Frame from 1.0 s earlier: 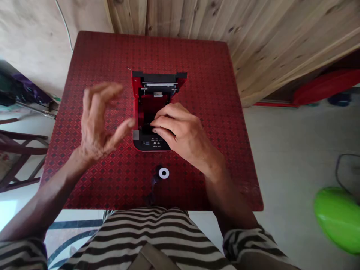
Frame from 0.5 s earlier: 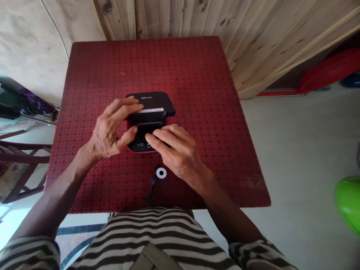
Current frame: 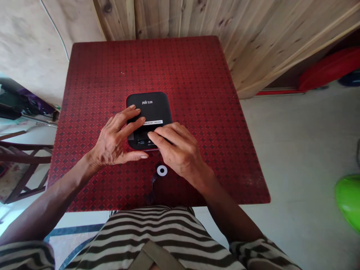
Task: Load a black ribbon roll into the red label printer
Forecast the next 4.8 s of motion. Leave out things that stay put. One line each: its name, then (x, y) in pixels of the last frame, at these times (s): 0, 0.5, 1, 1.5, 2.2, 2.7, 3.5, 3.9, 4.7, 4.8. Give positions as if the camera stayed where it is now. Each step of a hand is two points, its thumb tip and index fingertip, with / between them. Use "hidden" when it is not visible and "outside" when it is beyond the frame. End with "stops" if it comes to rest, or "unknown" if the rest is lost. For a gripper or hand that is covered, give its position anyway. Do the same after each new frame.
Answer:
red label printer with black lid: (148, 120) (148, 122) (148, 121) (149, 120) (148, 114) (150, 114) stops
black ribbon roll with white core: hidden hidden hidden hidden (146, 121) (147, 119) (196, 124) stops
black ribbon roll with white core: (161, 170) (161, 170) (161, 170) (161, 170) (161, 170) (161, 170) (161, 170) (161, 170) (149, 120) (147, 119)
left hand: (145, 158)/(147, 121) (147, 158)/(145, 121) (139, 151)/(134, 134) (139, 151)/(133, 134) (140, 150)/(132, 135) (139, 152)/(132, 135) stops
right hand: (156, 138)/(148, 137) (168, 141)/(162, 131) (171, 137)/(164, 131) (170, 138)/(163, 133) (163, 116)/(153, 117) (147, 118)/(144, 119) (192, 128)/(196, 121) (191, 156)/(194, 151) (152, 123)/(142, 116) (149, 122)/(144, 123)

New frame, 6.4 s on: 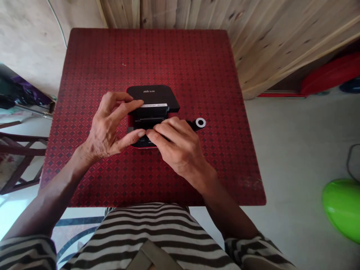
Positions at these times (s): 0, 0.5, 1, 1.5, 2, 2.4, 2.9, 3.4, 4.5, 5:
black ribbon roll with white core: hidden hidden hidden hidden hidden hidden hidden (148, 119) (145, 113) (184, 158)
left hand: (143, 135)/(144, 104) (145, 160)/(145, 118) (144, 161)/(138, 121) (141, 149)/(133, 129) (138, 149)/(131, 131) (139, 148)/(131, 130) (136, 150)/(132, 132) (137, 149)/(130, 131) stops
right hand: (153, 135)/(144, 138) (154, 137)/(147, 138) (157, 144)/(156, 132) (157, 147)/(167, 128) (157, 149)/(165, 132) (157, 149)/(164, 133) (156, 148)/(164, 133) (156, 149)/(164, 132) (148, 115)/(144, 114) (179, 163)/(180, 154)

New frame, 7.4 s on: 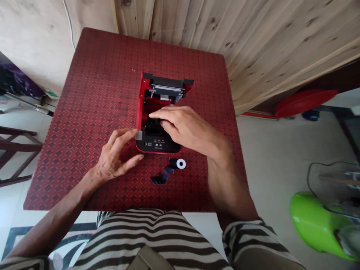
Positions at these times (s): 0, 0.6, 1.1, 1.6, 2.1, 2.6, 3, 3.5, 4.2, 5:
red label printer with black lid: (161, 116) (158, 120) (158, 122) (157, 123) (155, 124) (154, 123) (154, 124) (158, 115) (159, 115) (160, 113)
black ribbon roll with white core: (154, 124) (158, 121) (158, 121) (158, 121) (158, 121) (158, 121) (158, 121) (158, 121) (152, 120) (208, 137)
left hand: (141, 155)/(138, 131) (156, 105)/(159, 81) (154, 157)/(158, 122) (152, 157)/(157, 123) (143, 152)/(143, 135) (140, 150)/(142, 133) (142, 151)/(142, 134) (144, 151)/(141, 133) (142, 152)/(144, 136) (146, 152)/(146, 134)
right hand: (161, 122)/(147, 122) (166, 137)/(159, 143) (167, 140)/(158, 141) (189, 145)/(184, 139) (175, 136)/(172, 128) (173, 137)/(168, 131) (173, 137)/(169, 131) (187, 129)/(179, 126) (154, 113)/(147, 115) (200, 140)/(205, 132)

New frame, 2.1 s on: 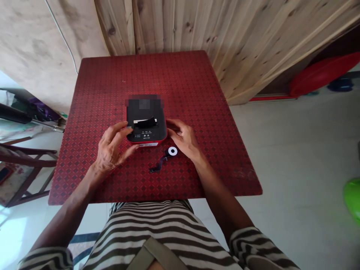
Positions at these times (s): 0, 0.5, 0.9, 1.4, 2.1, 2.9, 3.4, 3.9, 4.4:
red label printer with black lid: (146, 121) (146, 122) (146, 122) (146, 113) (147, 113) (146, 111) (145, 110) (145, 112) (147, 113)
black ribbon roll with white core: (145, 118) (145, 118) (145, 118) (145, 118) (143, 119) (194, 125) (192, 127) stops
black ribbon roll with white core: (172, 151) (172, 151) (172, 151) (172, 151) (172, 151) (172, 151) (172, 151) (169, 150) (146, 118)
right hand: (164, 128)/(162, 123) (165, 130)/(159, 126) (165, 131)/(159, 126) (170, 120)/(163, 119) (145, 113)/(139, 116) (190, 129)/(194, 121) (178, 160)/(182, 147) (167, 155)/(168, 150) (149, 122)/(143, 118)

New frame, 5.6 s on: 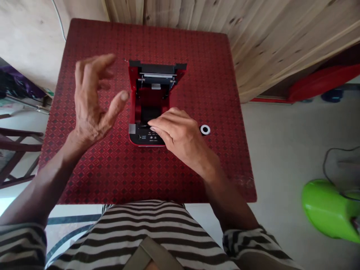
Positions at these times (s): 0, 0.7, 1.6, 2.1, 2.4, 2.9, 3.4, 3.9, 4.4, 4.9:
red label printer with black lid: (152, 106) (153, 113) (152, 115) (152, 116) (152, 116) (153, 108) (153, 109) (152, 107) stops
black ribbon roll with white core: (150, 116) (150, 116) (150, 116) (150, 116) (150, 116) (150, 116) (148, 112) (151, 107) (164, 167) (163, 168)
left hand: (131, 100)/(116, 58) (146, 147)/(148, 117) (139, 145)/(137, 127) (140, 145)/(136, 126) stops
right hand: (152, 126)/(148, 131) (158, 134)/(147, 135) (173, 148)/(179, 136) (168, 147)/(172, 133) (170, 146)/(172, 134) (174, 145)/(183, 131) (148, 106)/(143, 112) (153, 112)/(146, 110) (162, 171)/(161, 164) (204, 145)/(219, 134)

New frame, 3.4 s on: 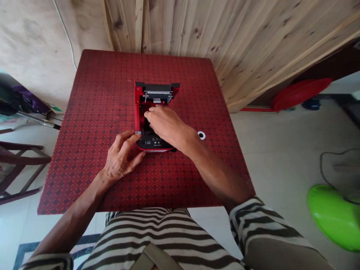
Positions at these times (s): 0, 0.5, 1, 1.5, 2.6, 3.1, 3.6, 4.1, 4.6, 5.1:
black ribbon roll with white core: (201, 136) (201, 136) (201, 136) (201, 136) (152, 121) (152, 123) (152, 126) (152, 126) hidden hidden
black ribbon roll with white core: (151, 122) (154, 118) (167, 171) stops
left hand: (143, 152)/(141, 134) (143, 152)/(141, 134) (144, 152)/(140, 132) (145, 152)/(140, 132) (143, 153)/(140, 135) (143, 153)/(140, 134) (136, 136)/(123, 104) (152, 117)/(151, 97) (152, 156)/(153, 125) (153, 154)/(154, 126)
right hand: (151, 117)/(146, 122) (156, 121)/(151, 120) (166, 175)/(165, 168) (202, 150)/(214, 140) (157, 123)/(150, 125) (154, 122)/(151, 124) (149, 137)/(141, 122) (157, 140)/(149, 145) stops

